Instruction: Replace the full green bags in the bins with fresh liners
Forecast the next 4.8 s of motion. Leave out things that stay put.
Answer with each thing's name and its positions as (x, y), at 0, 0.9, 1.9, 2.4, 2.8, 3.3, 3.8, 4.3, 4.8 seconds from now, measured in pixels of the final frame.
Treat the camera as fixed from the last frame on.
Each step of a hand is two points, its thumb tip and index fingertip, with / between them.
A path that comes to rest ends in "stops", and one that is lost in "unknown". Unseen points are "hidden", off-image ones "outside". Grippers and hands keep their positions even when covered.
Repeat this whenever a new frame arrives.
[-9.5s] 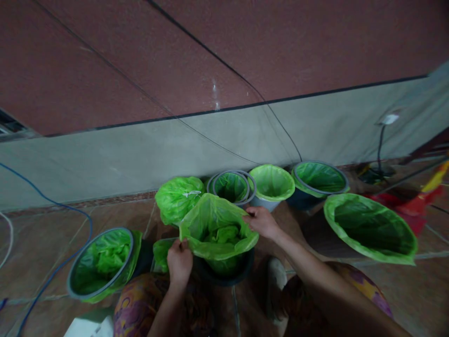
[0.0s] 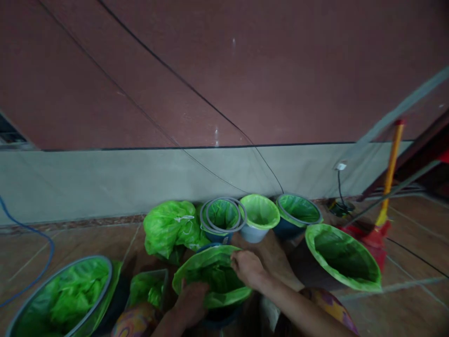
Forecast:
full green drawstring bag: (214, 277) (216, 278) (220, 275) (221, 272) (223, 275) (228, 269) (222, 268) (228, 274) (222, 277)
left hand: (205, 318)/(212, 292) (223, 297)/(228, 295) (208, 269)/(210, 278) (211, 270)/(216, 269) (214, 276)/(218, 274) (222, 256)/(225, 255) (205, 245)/(206, 251) (226, 262)/(230, 264) (217, 252)/(218, 260)

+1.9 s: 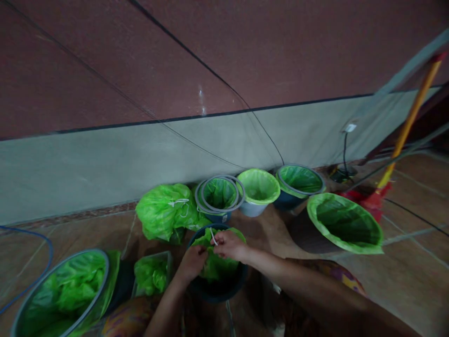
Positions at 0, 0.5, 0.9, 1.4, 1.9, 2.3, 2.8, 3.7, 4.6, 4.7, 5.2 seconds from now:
left hand: (206, 252)/(209, 260) (209, 254)/(215, 251) (213, 259)/(217, 255) (218, 242)/(222, 239) (200, 231)/(202, 236) (225, 245)/(228, 245) (214, 235)/(216, 243) (214, 245)/(220, 244) (213, 239)/(219, 238) (211, 237)/(216, 237) (204, 235)/(207, 244)
right hand: (215, 253)/(211, 248) (216, 260)/(210, 262) (209, 244)/(208, 249) (211, 218)/(215, 228) (214, 221)/(220, 228) (207, 224)/(205, 226) (223, 244)/(219, 242) (220, 240)/(210, 242) (219, 236)/(215, 240) (221, 234)/(217, 237) (224, 232)/(223, 236)

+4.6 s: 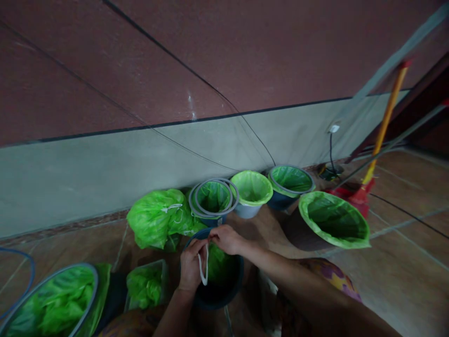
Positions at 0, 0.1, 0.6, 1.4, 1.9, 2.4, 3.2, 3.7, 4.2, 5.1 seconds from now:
full green drawstring bag: (219, 263) (219, 263) (214, 260) (218, 263) (216, 264) (215, 265) (216, 263) (215, 272) (218, 265) (112, 249)
left hand: (207, 244)/(213, 242) (205, 242)/(210, 241) (198, 241)/(201, 250) (212, 243)/(213, 247) (208, 244)/(206, 242) (205, 245)/(207, 241) (202, 248)/(204, 252) unknown
right hand: (214, 241)/(209, 245) (215, 239)/(212, 242) (219, 237)/(218, 241) (208, 226)/(202, 231) (213, 245)/(211, 249) (214, 247)/(213, 252) (225, 241)/(222, 242) (222, 268)/(205, 252) (205, 243)/(200, 231) (130, 213)/(136, 213)

